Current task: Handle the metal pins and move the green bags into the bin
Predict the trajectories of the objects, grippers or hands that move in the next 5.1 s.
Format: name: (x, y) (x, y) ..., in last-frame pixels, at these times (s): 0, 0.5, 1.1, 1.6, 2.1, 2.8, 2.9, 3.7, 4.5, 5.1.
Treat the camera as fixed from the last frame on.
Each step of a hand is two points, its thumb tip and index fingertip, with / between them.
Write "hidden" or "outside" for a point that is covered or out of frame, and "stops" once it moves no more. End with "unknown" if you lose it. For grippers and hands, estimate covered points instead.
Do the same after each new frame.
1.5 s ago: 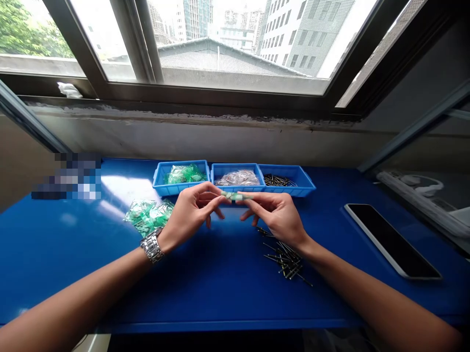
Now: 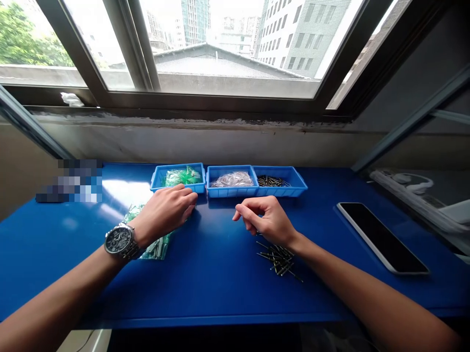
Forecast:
small green plastic bag of parts: hidden (220, 195) (227, 202) (227, 199) (228, 201) (226, 202) (226, 202) (197, 170) hidden hidden
small green plastic bag of parts: hidden hidden hidden hidden hidden hidden hidden (174, 216) (201, 218) (222, 220)
left hand: (192, 203)/(190, 207) (220, 184)/(213, 188) (226, 204)/(221, 207) (218, 203)/(221, 194) (216, 202)/(220, 195) (222, 202)/(218, 207) (222, 202)/(219, 205) (191, 169)/(189, 177) (187, 217)/(182, 220) (229, 203)/(227, 207)
right hand: (235, 207)/(235, 223) (233, 205)/(227, 200) (233, 205)/(233, 207) (238, 203)/(231, 189) (239, 203)/(231, 190) (235, 203)/(230, 205) (236, 202)/(230, 200) (236, 206)/(234, 219) (235, 213)/(232, 225) (228, 221)/(227, 225)

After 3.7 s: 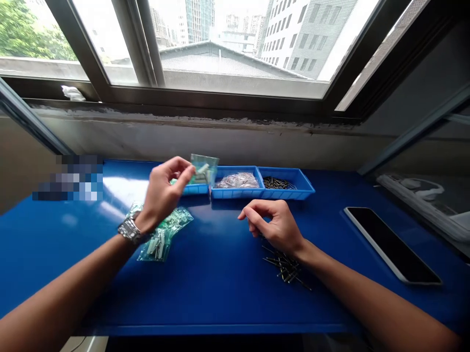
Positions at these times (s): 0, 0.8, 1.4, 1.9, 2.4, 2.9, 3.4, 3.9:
small green plastic bag of parts: (178, 218) (207, 222) (229, 224) (233, 208) (232, 200) (232, 201) (234, 207) (230, 200)
left hand: (197, 169)/(194, 178) (191, 219)/(186, 222) (237, 207)/(234, 210) (231, 206)/(223, 214) (222, 203)/(227, 193) (220, 203)/(227, 193) (228, 201)/(219, 213) (222, 202)/(226, 194)
right hand: (243, 210)/(240, 222) (242, 217)/(239, 229) (235, 225)/(233, 229) (240, 207)/(244, 220) (244, 207)/(238, 187) (246, 207)/(239, 188) (242, 205)/(243, 223) (245, 205)/(237, 191)

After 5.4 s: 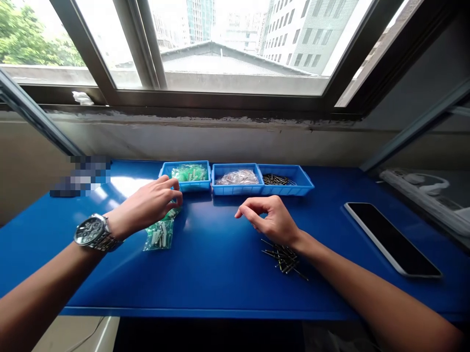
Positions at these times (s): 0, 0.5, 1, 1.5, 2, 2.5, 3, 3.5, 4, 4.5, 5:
small green plastic bag of parts: (172, 211) (225, 196) (233, 200) (231, 199) (232, 196) (232, 203) (231, 199) (231, 206) (188, 174) hidden hidden
small green plastic bag of parts: (159, 236) (159, 236) (159, 236) (159, 236) (159, 236) (159, 236) (159, 236) (159, 236) (159, 236) (163, 239) (219, 207)
left hand: (181, 202)/(178, 207) (225, 187)/(219, 191) (228, 198)/(222, 203) (225, 196)/(222, 198) (222, 199)/(226, 189) (227, 198)/(221, 207) (225, 196)/(222, 203) (227, 199)/(221, 208) (181, 165)/(178, 156) (176, 237)/(172, 225) (216, 196)/(204, 201)
right hand: (239, 208)/(237, 221) (238, 204)/(233, 203) (238, 202)/(238, 211) (238, 203)/(231, 200) (244, 202)/(236, 186) (238, 203)/(235, 211) (240, 201)/(233, 200) (238, 202)/(238, 217) (241, 202)/(240, 218) (239, 206)/(239, 222) (235, 213)/(229, 214)

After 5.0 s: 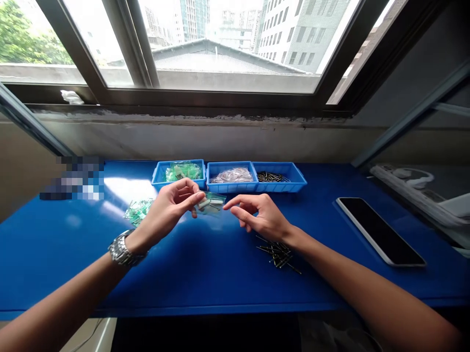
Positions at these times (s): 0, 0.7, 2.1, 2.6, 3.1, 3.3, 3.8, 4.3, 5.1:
small green plastic bag of parts: (211, 203) (224, 197) (224, 199) (223, 193) (179, 164) (182, 171) hidden hidden hidden
small green plastic bag of parts: hidden (148, 219) (148, 219) (148, 219) (148, 219) (148, 219) (150, 219) (194, 208) (227, 199)
left hand: (211, 194)/(200, 199) (221, 197)/(215, 202) (221, 200)/(214, 208) (217, 200)/(219, 192) (176, 164)/(173, 172) (177, 170)/(169, 174) (161, 227)/(155, 213) (191, 209)/(188, 203) (221, 196)/(219, 203)
right hand: (230, 210)/(225, 212) (233, 201)/(228, 202) (234, 200)/(235, 212) (235, 201)/(230, 186) (234, 203)/(231, 215) (232, 206)/(230, 219) (232, 208)/(230, 221) (231, 208)/(226, 214) (234, 199)/(233, 207)

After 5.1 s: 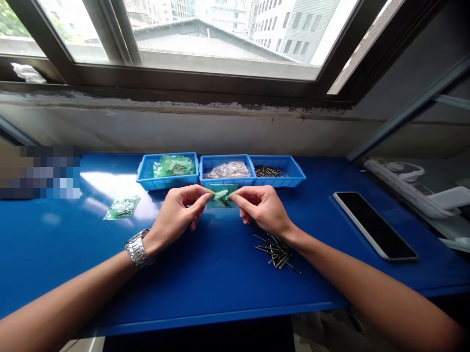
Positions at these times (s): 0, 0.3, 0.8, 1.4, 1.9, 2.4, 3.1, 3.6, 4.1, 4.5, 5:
small green plastic bag of parts: (222, 197) (221, 193) (221, 193) (222, 196) (222, 195) (220, 190) (173, 159) (169, 164) (165, 165) hidden hidden
left hand: (216, 194)/(214, 201) (215, 194)/(216, 192) (211, 196)/(215, 184) (214, 195)/(209, 204) (215, 193)/(208, 203) (210, 195)/(212, 183) (165, 155)/(163, 163) (153, 158)/(147, 165) (148, 160)/(148, 163) (127, 154)/(138, 161) (130, 211)/(136, 201)
right hand: (230, 197)/(229, 205) (232, 198)/(224, 190) (235, 198)/(227, 179) (231, 195)/(234, 213) (231, 195)/(229, 207) (233, 196)/(225, 177) (230, 201)/(226, 216) (226, 205)/(223, 220) (226, 208)/(223, 222) stops

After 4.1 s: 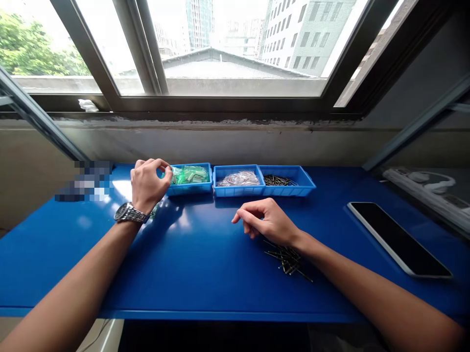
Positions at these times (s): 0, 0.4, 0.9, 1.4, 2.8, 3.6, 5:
small green plastic bag of parts: (148, 210) (148, 210) (146, 210) (225, 207) (232, 198) (233, 200) (183, 175)
left hand: (170, 170)/(170, 173) (156, 165)/(163, 171) (155, 213)/(159, 205) (224, 204)/(227, 206) (223, 201)/(227, 192) (228, 199)/(223, 209) (178, 169)/(177, 168)
right hand: (237, 213)/(234, 226) (237, 214)/(235, 227) (237, 214)/(235, 228) (236, 211)/(230, 208) (242, 204)/(236, 187) (240, 203)/(239, 212) (243, 204)/(242, 220)

